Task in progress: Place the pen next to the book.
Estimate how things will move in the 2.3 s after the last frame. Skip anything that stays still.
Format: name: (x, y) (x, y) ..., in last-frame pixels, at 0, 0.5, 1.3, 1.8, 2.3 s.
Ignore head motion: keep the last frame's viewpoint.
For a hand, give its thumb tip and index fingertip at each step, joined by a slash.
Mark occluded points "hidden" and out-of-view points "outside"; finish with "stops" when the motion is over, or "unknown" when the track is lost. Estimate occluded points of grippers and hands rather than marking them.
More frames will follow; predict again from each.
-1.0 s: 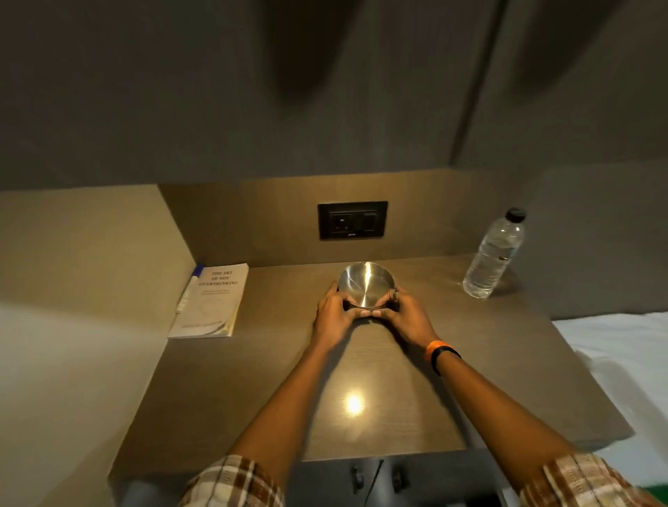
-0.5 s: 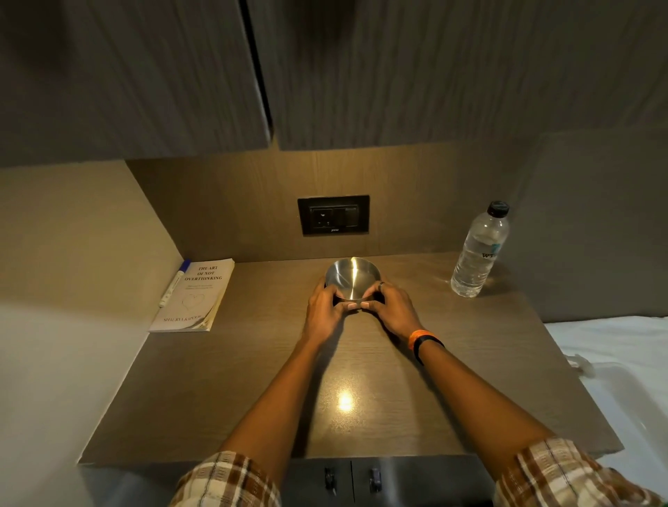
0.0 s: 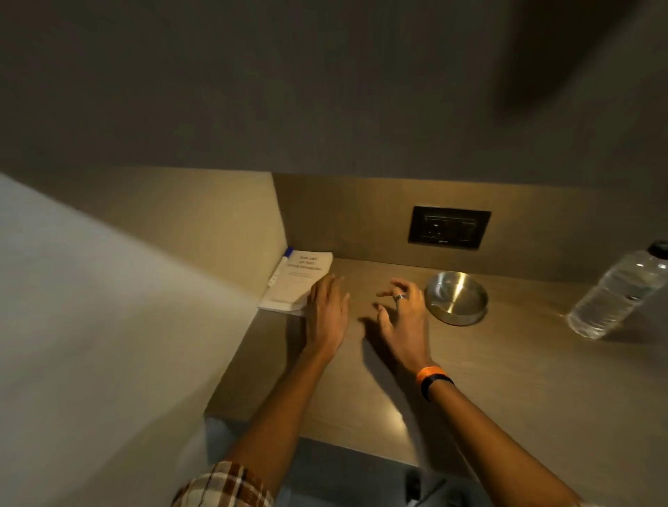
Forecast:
white marker pen with blue cap: (279, 269) (286, 266) (376, 294) (372, 290) (369, 293)
left hand: (340, 298)/(331, 274) (295, 288)/(291, 277) (375, 320)/(379, 295) (373, 317)/(371, 298) (381, 333)/(364, 293)
right hand: (374, 310)/(373, 293) (305, 294)/(307, 287) (384, 321)/(372, 298) (378, 312)/(374, 293) (386, 343)/(405, 326)

